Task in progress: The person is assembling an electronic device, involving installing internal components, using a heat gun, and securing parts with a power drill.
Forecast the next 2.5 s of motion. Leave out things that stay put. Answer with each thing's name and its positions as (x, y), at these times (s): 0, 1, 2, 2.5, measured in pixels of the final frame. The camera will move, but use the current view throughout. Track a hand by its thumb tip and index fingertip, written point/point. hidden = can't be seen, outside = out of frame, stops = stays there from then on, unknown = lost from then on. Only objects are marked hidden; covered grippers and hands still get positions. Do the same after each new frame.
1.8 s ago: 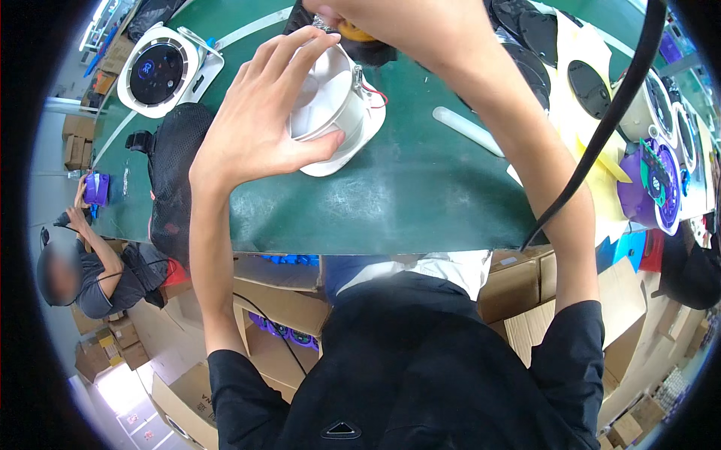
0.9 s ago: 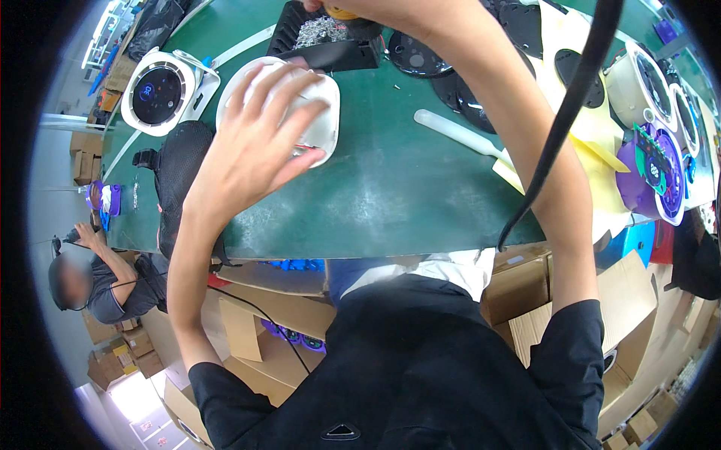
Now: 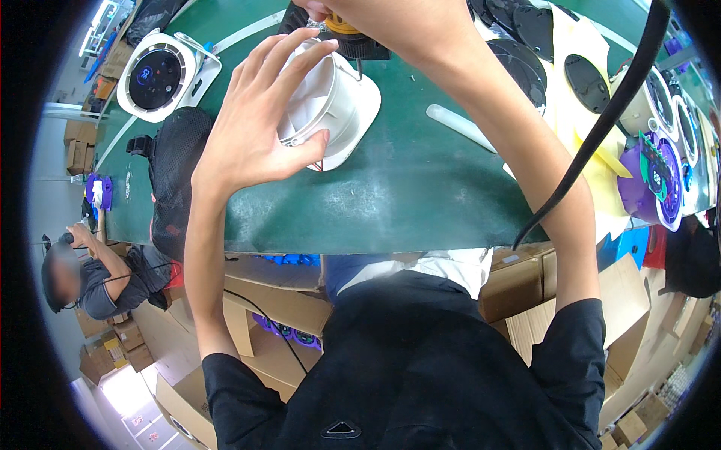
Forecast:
white plastic fan housing: (324, 107) (326, 107) (273, 121) (268, 118)
yellow and black electric screwdriver: (342, 24) (342, 28) outside outside
left hand: (309, 134)/(328, 48) (313, 135)/(331, 50) (230, 142)/(251, 113) (251, 165)/(248, 171)

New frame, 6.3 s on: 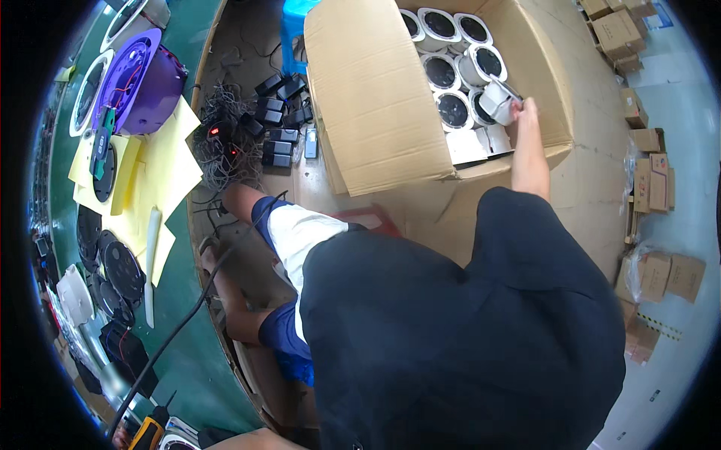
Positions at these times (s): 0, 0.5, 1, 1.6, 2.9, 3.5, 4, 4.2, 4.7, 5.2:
white fan unit with glossy black round face: (497, 101) (474, 9) (148, 366) (169, 385) (174, 391) (174, 385) (169, 382) (171, 387) stops
pale translucent plastic pry tool: (151, 265) (151, 265) (152, 260) (153, 254) (147, 318) (158, 317) (176, 320) (170, 327) (173, 316) (173, 330)
right hand: (513, 97)/(508, 96) (505, 24)/(499, 16) (130, 340)/(136, 331) (158, 235)/(150, 228) (144, 313)/(137, 332) (138, 296)/(145, 331) (183, 290)/(165, 344) (166, 294)/(157, 346) (169, 289)/(163, 339) (175, 295)/(162, 342)

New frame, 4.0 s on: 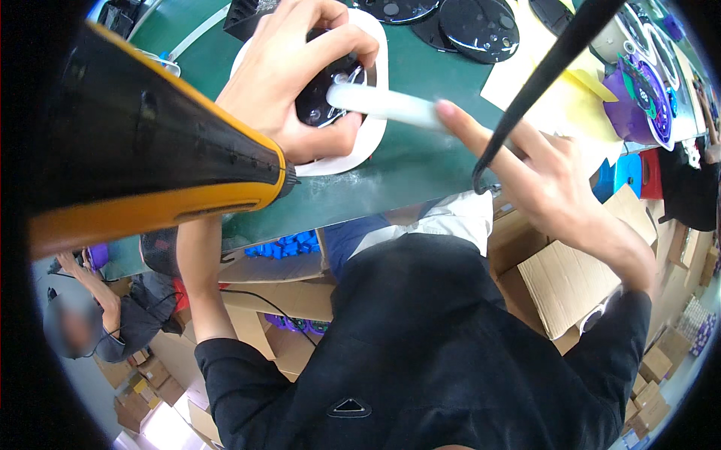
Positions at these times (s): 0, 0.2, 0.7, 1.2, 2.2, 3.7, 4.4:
white fan unit with glossy black round face: (329, 94) (321, 99) (315, 102) (320, 99) (324, 106) (321, 99) (316, 100)
pale translucent plastic pry tool: (434, 116) (438, 113) (463, 125) (420, 109) (457, 96) (450, 117) (460, 108)
left hand: (320, 131)/(344, 66) (325, 130)/(348, 71) (317, 126)/(343, 68) (331, 127)/(344, 70) (324, 128)/(349, 69) (332, 124)/(350, 79) (325, 117)/(352, 80)
right hand: (503, 151)/(439, 113) (526, 143)/(455, 107) (536, 154)/(471, 126) (513, 148)/(445, 110) (527, 110)/(465, 96) (506, 140)/(451, 115) (540, 134)/(463, 99)

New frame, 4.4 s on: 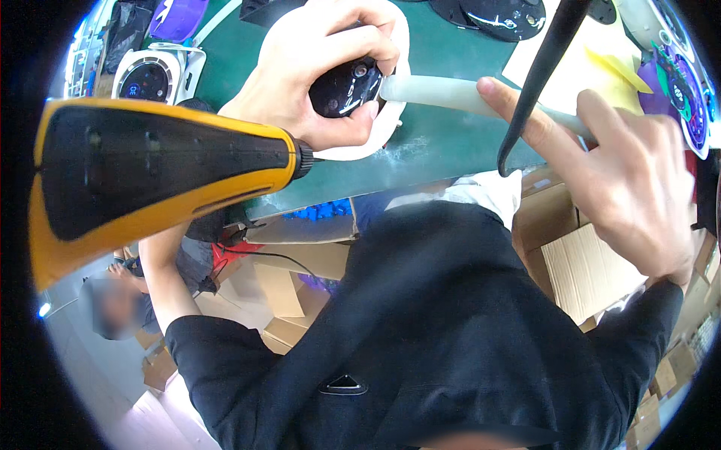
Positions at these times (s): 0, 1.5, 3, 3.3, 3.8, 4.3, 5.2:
white fan unit with glossy black round face: (347, 85) (368, 57) (355, 57) (368, 58) (380, 50) (368, 57) (390, 48)
pale translucent plastic pry tool: (490, 98) (511, 93) (479, 86) (425, 131) (490, 170) (493, 39) (462, 69)
left hand: (357, 100)/(381, 67) (369, 30)/(398, 12) (338, 33)/(371, 33) (357, 33)/(386, 34) (358, 9)/(393, 2) (355, 31)/(367, 15) (371, 56)/(398, 30)
right hand: (569, 133)/(489, 95) (577, 138)/(513, 83) (529, 121)/(476, 78) (478, 147)/(436, 107) (539, 163)/(499, 147) (528, 55)/(507, 37) (534, 106)/(480, 70)

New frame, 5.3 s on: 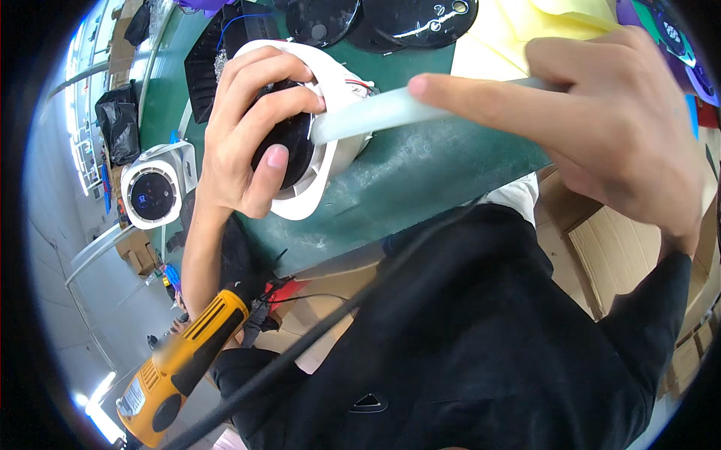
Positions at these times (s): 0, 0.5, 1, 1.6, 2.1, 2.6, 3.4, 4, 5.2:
white fan unit with glossy black round face: (302, 130) (307, 128) (303, 128) (302, 126) (312, 124) (303, 127) (301, 121) (295, 121) (325, 157)
pale translucent plastic pry tool: (428, 101) (438, 106) (435, 106) (434, 95) (471, 109) (438, 104) (439, 106) (468, 130) (485, 147)
left hand: (285, 150)/(309, 100) (298, 146)/(307, 92) (295, 138)/(303, 84) (309, 135)/(301, 83) (321, 138)/(314, 88) (316, 139)/(309, 90) (268, 180)/(312, 84) (259, 186)/(315, 104) (330, 213)/(343, 129)
right hand: (537, 126)/(442, 104) (523, 110)/(441, 95) (520, 115)/(439, 103) (519, 107)/(434, 93) (537, 121)/(470, 98) (523, 116)/(445, 108) (527, 131)/(443, 106) (509, 132)/(444, 119) (535, 152)/(482, 139)

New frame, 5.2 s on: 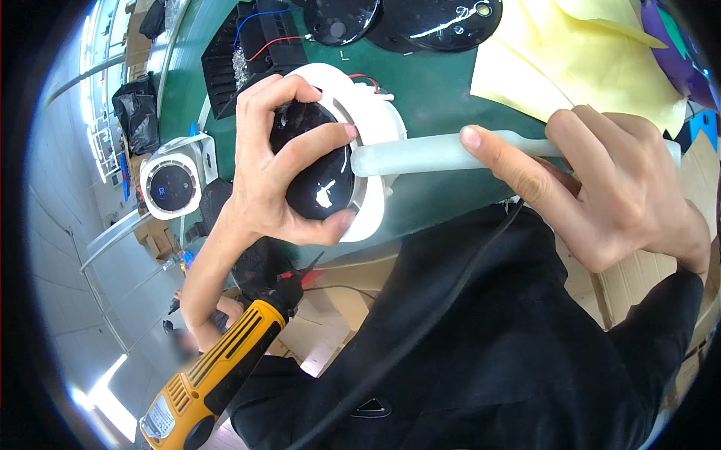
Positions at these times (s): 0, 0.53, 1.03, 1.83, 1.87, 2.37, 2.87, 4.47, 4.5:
white fan unit with glossy black round face: (332, 155) (329, 150) (324, 151) (327, 148) (330, 146) (316, 146) (317, 144) (315, 163) (314, 163)
pale translucent plastic pry tool: (484, 150) (474, 151) (457, 152) (474, 185) (479, 183) (465, 148) (451, 133) (465, 121) (464, 123)
left hand: (337, 208)/(348, 130) (331, 192)/(343, 127) (332, 186)/(336, 118) (337, 187)/(337, 116) (338, 187)/(339, 116) (326, 179)/(325, 115) (334, 179)/(318, 97) (322, 207)/(316, 137) (323, 205)/(316, 137)
right hand: (536, 155)/(479, 143) (526, 159)/(472, 143) (532, 174)/(466, 159) (532, 182)/(474, 176) (533, 182)/(477, 175) (527, 160)/(450, 130) (492, 153)/(429, 126) (514, 135)/(437, 134) (517, 133)/(435, 131)

